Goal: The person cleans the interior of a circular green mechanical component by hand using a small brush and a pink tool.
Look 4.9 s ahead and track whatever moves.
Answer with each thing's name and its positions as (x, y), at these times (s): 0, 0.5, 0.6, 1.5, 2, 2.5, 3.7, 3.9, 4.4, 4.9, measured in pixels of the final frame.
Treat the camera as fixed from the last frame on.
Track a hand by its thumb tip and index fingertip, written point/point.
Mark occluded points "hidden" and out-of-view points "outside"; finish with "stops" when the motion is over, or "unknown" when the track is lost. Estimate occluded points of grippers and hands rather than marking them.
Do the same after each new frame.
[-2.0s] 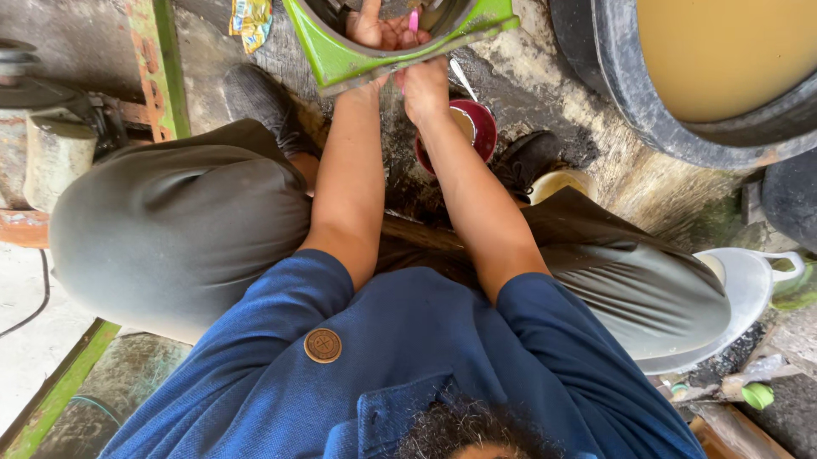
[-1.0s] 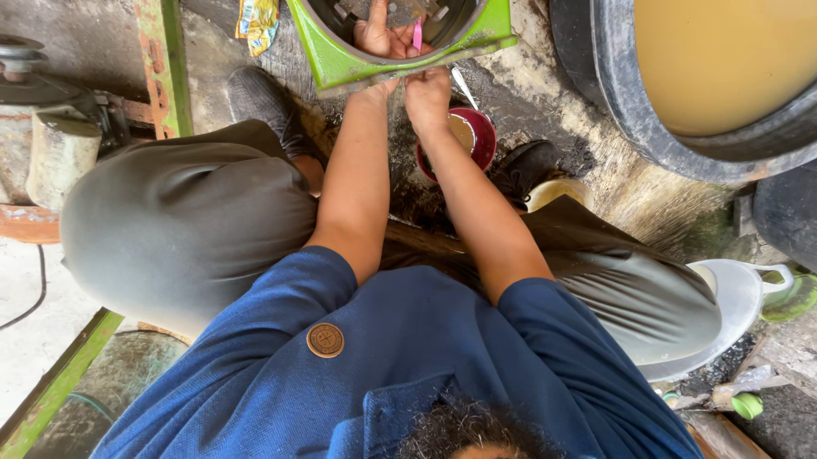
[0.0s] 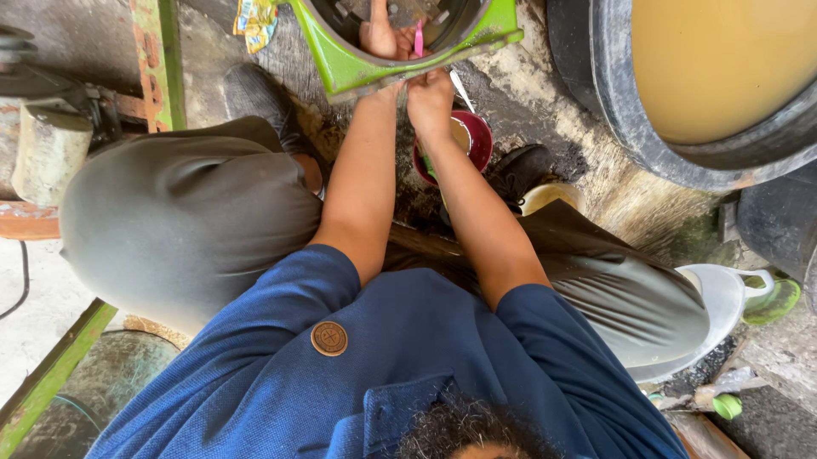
green circular metal housing: (402, 33) (392, 39) (392, 39) (412, 41) (418, 42) (426, 45) (420, 47) (420, 47) (405, 41) (402, 46)
pink toothbrush: (419, 41) (432, 84) (434, 83) (418, 85) (425, 54) (426, 64) (427, 53) (418, 50) (424, 48) (432, 43)
left hand: outside/(398, 7) (368, 5)/(413, 8) (366, 5)/(406, 9) (381, 21)/(393, 9) (393, 14)/(419, 20) (405, 20)/(417, 17) unknown
right hand: (415, 74)/(410, 66) (429, 109)/(430, 110) (432, 107)/(432, 109) (420, 93)/(417, 102) (422, 70)/(419, 62) (416, 79)/(412, 76) (416, 77)/(410, 77) (415, 76)/(409, 75) (423, 70)/(416, 70) (436, 66)/(428, 69)

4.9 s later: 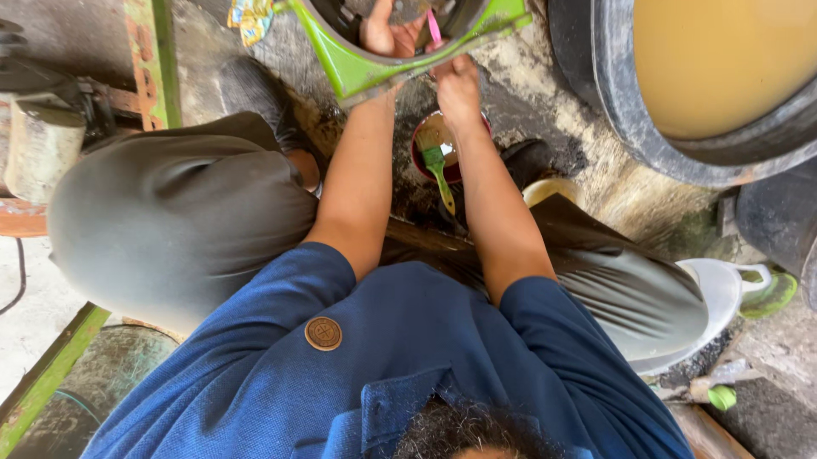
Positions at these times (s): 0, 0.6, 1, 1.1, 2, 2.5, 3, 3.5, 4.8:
pink toothbrush: (434, 29) (437, 40) (428, 46) (421, 25) (410, 29) (427, 24) (420, 15) (425, 17) (433, 31)
left hand: outside outside outside (379, 1)/outside outside outside outside outside (418, 11)/(406, 3)
right hand: (438, 54)/(430, 56) (448, 64)/(441, 70) (442, 70)/(436, 82) (431, 52)/(425, 64) (412, 44)/(407, 40) (428, 39)/(432, 25) (421, 21)/(427, 16) (419, 19)/(420, 21) (427, 66)/(429, 67)

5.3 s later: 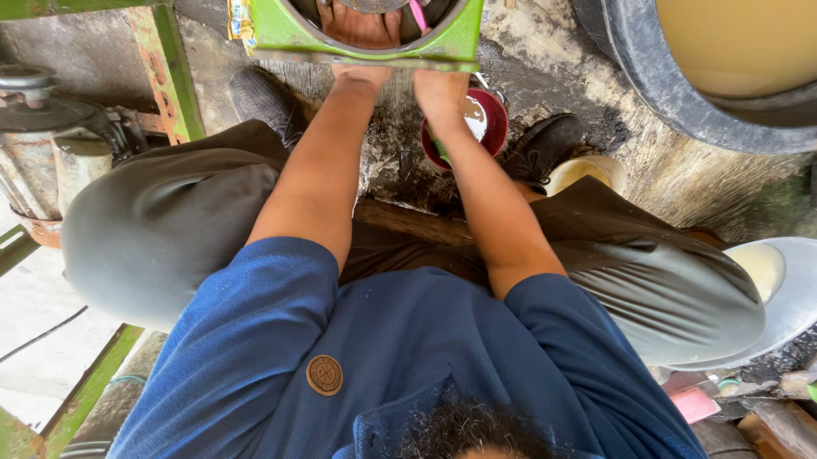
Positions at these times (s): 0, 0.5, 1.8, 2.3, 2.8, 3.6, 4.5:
green circular metal housing: (369, 23) (382, 30) (384, 19) (387, 22) (391, 20) (389, 18) (383, 22)
pink toothbrush: (417, 15) (399, 27) (410, 21) (408, 13) (405, 21) (419, 19) (537, 69)
left hand: (397, 9)/(376, 28) (411, 28)/(379, 3) (402, 30)/(388, 34) (404, 22)/(394, 35) (393, 26)/(384, 37) (422, 32)/(407, 23) outside
right hand: (424, 58)/(425, 48) (409, 62)/(409, 26) (420, 53)/(418, 47) (410, 29)/(419, 30) (417, 41)/(420, 40) (425, 40)/(427, 38) (508, 80)/(511, 95)

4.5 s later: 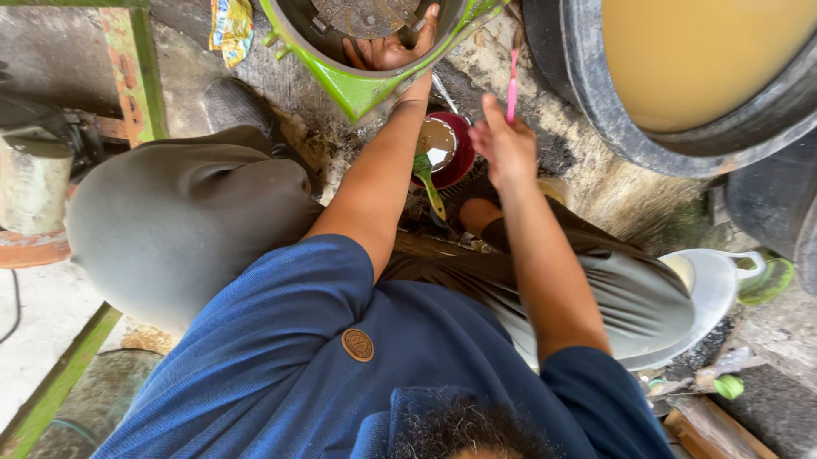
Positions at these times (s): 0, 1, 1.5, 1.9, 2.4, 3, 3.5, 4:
green circular metal housing: (373, 37) (381, 54) (374, 67) (374, 65) (379, 63) (387, 60) (393, 47) (398, 47)
pink toothbrush: (512, 89) (482, 35) (483, 120) (480, 131) (436, 107) (409, 48) (412, 39) (414, 45)
left hand: (434, 10)/(410, 16) (340, 21)/(319, 8) (393, 65)/(388, 56) (405, 43)/(404, 35) (416, 64)/(416, 66) (377, 37)/(382, 26) (374, 15)/(399, 15) (368, 15)/(403, 13)
right hand: (488, 96)/(487, 112) (445, 24)/(463, 38) (480, 145)/(491, 153) (482, 153)/(497, 159) (438, 125)/(429, 130) (410, 75)/(402, 71) (418, 76)/(408, 78) (417, 74)/(407, 75)

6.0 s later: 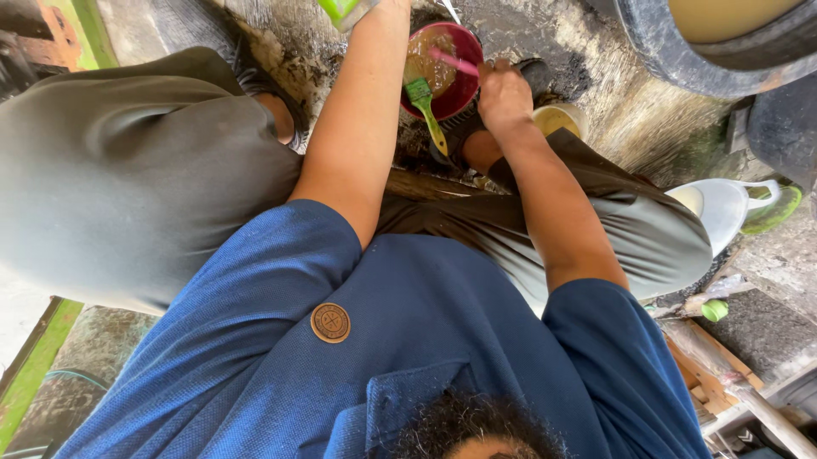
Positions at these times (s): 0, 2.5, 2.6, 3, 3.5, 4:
pink toothbrush: (457, 62) hidden hidden outside outside outside
right hand: (491, 91)/(486, 75) outside outside outside outside outside

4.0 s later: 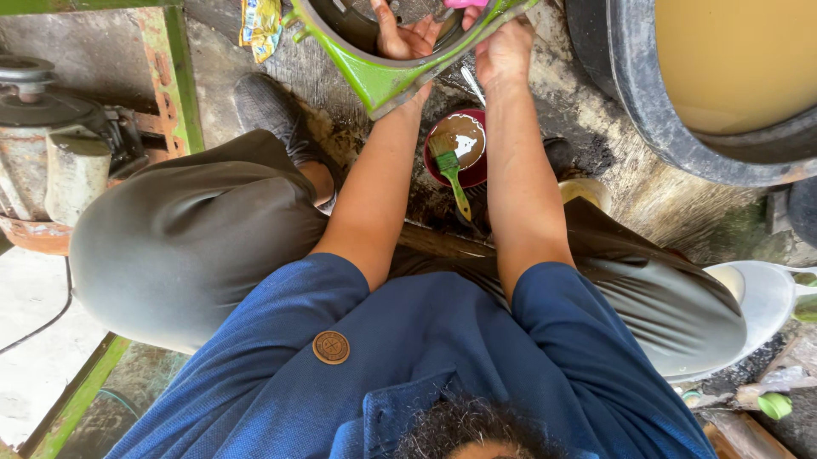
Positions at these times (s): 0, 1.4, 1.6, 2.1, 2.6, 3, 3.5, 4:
pink toothbrush: (466, 4) (469, 1) (472, 1) outside outside (485, 21) (501, 27) (469, 23)
right hand: (500, 2)/outside outside outside outside (516, 4)/outside (532, 25)/(523, 21) (539, 47)/(532, 47) (494, 53)/(491, 46)

